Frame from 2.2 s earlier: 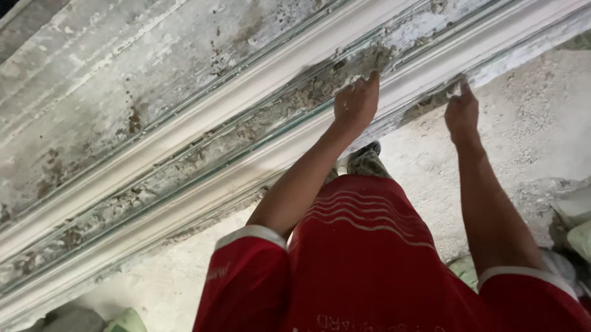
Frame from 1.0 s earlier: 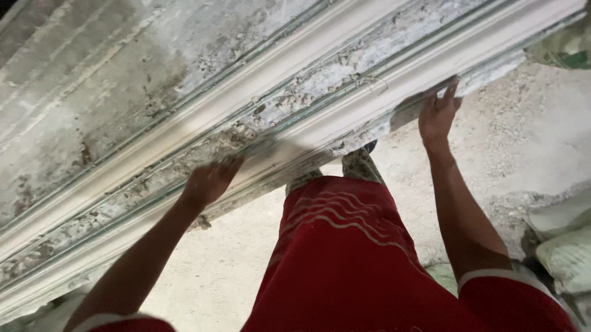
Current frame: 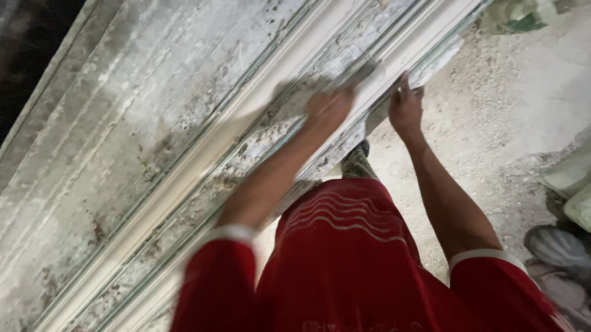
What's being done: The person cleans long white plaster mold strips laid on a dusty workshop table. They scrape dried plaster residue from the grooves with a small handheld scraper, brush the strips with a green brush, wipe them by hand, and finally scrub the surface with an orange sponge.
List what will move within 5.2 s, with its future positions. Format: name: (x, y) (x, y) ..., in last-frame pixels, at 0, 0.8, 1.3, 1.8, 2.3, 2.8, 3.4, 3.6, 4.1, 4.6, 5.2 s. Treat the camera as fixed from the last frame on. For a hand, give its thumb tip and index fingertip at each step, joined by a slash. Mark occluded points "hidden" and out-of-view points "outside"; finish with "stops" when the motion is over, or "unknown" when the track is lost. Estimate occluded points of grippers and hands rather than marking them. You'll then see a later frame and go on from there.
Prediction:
small metal scraper: (360, 76) (335, 77) (319, 105) (331, 86) (344, 64) (391, 13) outside outside (247, 216) (232, 318) outside
left hand: (351, 94)/(347, 92) (333, 87)/(328, 62) (299, 129)/(308, 108) outside (341, 79)/(330, 59) (388, 27)/(381, 6) outside (430, 10)/outside (263, 226)/(255, 221) (235, 320)/(239, 312) outside
right hand: (389, 83)/(404, 54) (472, 16)/(467, 17) (464, 23)/(453, 16) (468, 22)/(450, 16) (462, 28)/(444, 23) (468, 19)/(447, 17) (465, 20)/(445, 26) (454, 24)/(448, 21) (388, 43)/(394, 23) (219, 266)/(226, 259) outside

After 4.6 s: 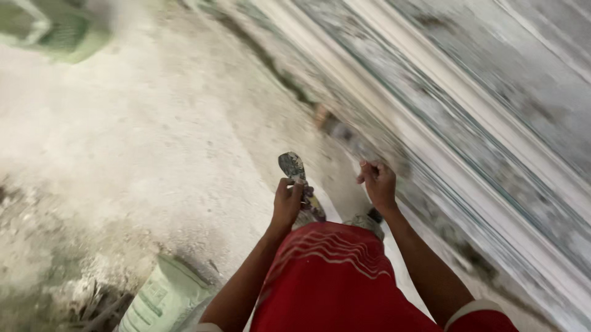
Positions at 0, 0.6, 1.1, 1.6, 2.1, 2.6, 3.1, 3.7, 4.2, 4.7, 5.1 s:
small metal scraper: (296, 177) (213, 72) outside outside outside outside outside outside outside outside outside
left hand: (300, 183)/(300, 184) (212, 73)/(218, 84) outside outside outside outside outside outside outside outside outside
right hand: (363, 165)/(362, 168) (222, 88)/(221, 68) outside outside outside outside outside (195, 11)/(206, 17) (227, 33)/(254, 34) (226, 15)/(248, 5) (235, 33)/(255, 41)

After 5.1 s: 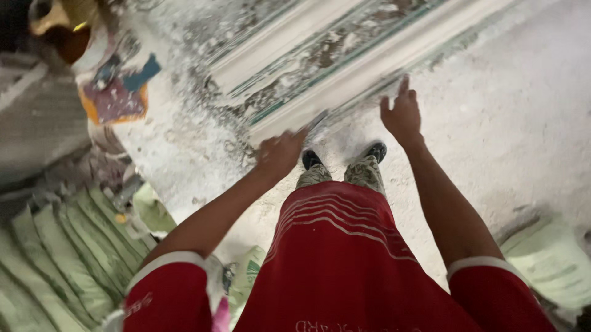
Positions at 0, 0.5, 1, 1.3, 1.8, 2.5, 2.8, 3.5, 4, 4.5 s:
small metal scraper: (314, 124) (324, 114) (320, 122) (315, 129) (377, 82) (355, 100) (411, 71) (468, 36) (476, 24) (442, 44)
left hand: (303, 145)/(307, 135) (307, 130)/(317, 119) (297, 138)/(315, 119) (303, 142)/(302, 133) (361, 93)/(362, 87) (338, 110)/(350, 93) (390, 89)/(393, 74) (428, 57)/(445, 40) (449, 43)/(454, 30) (434, 53)/(437, 37)
right hand: (383, 98)/(407, 74) (378, 98)/(396, 79) (389, 102)/(391, 84) (382, 102)/(381, 94) (418, 95)/(415, 84) (445, 56)/(462, 32) (450, 55)/(463, 29) (459, 54)/(458, 38) (467, 56)/(468, 33) (497, 40)/(526, 8)

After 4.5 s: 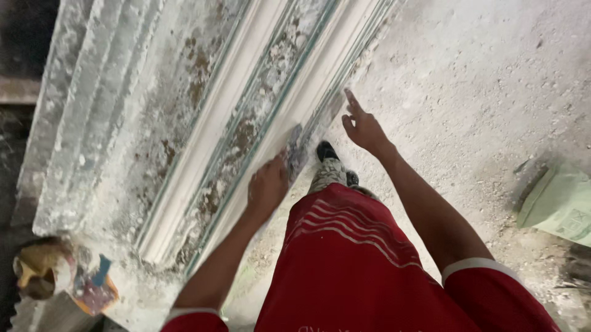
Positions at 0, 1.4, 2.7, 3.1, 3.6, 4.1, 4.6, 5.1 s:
small metal scraper: (294, 148) (365, 27) (367, 35) outside outside outside outside outside
left hand: (290, 160)/(288, 143) (345, 61)/(350, 33) (352, 62)/(357, 38) outside (367, 12)/(358, 1) outside outside outside
right hand: (342, 114)/(347, 85) (376, 33)/outside outside outside outside outside outside outside

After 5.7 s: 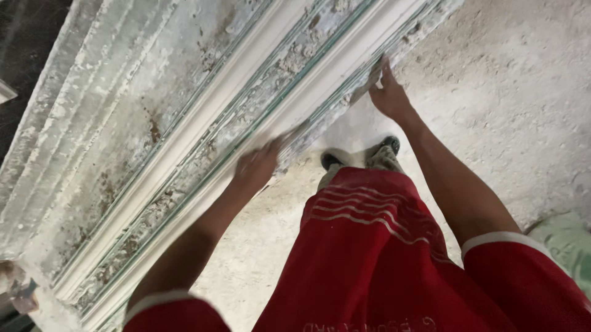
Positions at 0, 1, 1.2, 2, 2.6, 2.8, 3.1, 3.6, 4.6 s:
small metal scraper: (292, 135) (384, 65) (344, 100) (352, 81) (404, 30) (400, 35) (419, 31) (424, 29) outside
left hand: (272, 159)/(278, 139) (355, 90)/(360, 78) (335, 114)/(337, 101) (336, 101)/(340, 86) (375, 61)/(379, 41) (371, 66)/(387, 41) (380, 69)/(397, 46) (397, 56)/(411, 35) (435, 25)/(437, 10)
right hand: (368, 82)/(386, 48) (398, 76)/(418, 41) (434, 50)/(454, 17) (448, 17)/outside (445, 9)/outside (446, 12)/outside (445, 12)/outside (444, 13)/outside (446, 5)/outside

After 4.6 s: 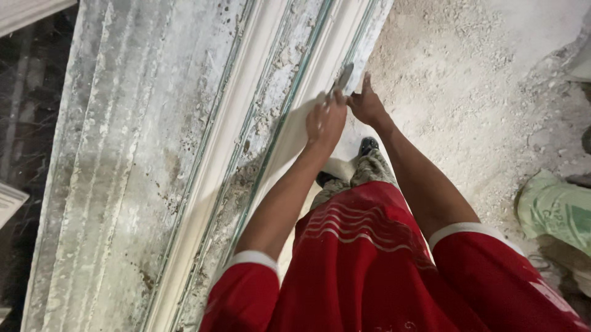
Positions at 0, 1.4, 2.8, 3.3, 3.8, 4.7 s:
small metal scraper: (343, 81) (362, 20) outside outside outside outside
left hand: (337, 108)/(333, 97) (346, 57)/(349, 39) outside outside outside outside
right hand: (338, 91)/(369, 59) outside outside outside outside outside

